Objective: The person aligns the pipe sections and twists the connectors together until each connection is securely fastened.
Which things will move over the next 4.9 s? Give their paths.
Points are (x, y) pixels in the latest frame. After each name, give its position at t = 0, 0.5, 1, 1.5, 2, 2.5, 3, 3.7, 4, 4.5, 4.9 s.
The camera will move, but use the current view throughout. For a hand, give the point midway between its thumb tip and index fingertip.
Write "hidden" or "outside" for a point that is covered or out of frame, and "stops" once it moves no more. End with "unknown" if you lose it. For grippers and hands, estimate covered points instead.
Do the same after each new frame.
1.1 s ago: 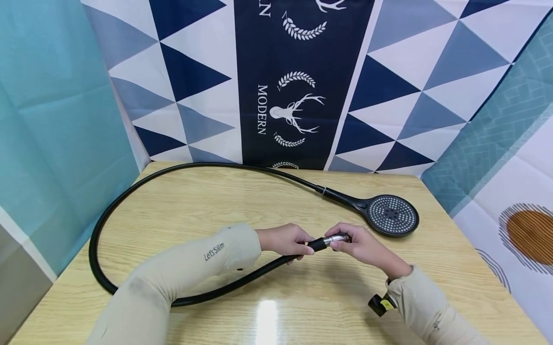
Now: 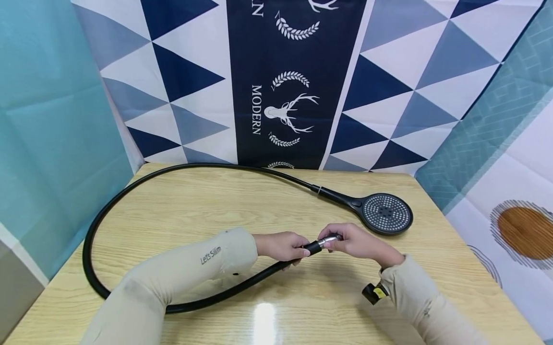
silver metal pipe connector: (330, 239) (329, 236) (329, 234) (328, 233) (329, 232) (327, 229) stops
left hand: (317, 257) (316, 253) (315, 251) (315, 250) (315, 251) (315, 250) (315, 248) (315, 245) stops
right hand: (331, 244) (331, 240) (330, 238) (330, 233) (335, 233) (332, 229) (333, 228) stops

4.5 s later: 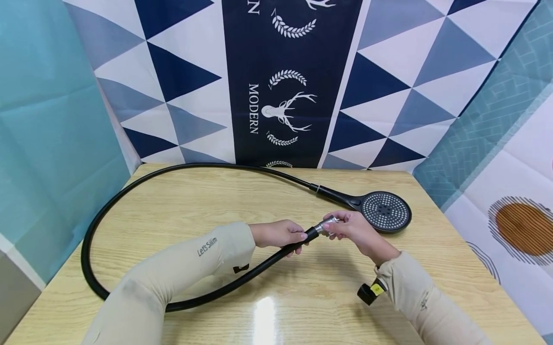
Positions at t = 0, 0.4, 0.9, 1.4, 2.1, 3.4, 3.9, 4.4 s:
left hand: (316, 242) (314, 243) (312, 244) (314, 243) (314, 245) (315, 253) (312, 248) (315, 246)

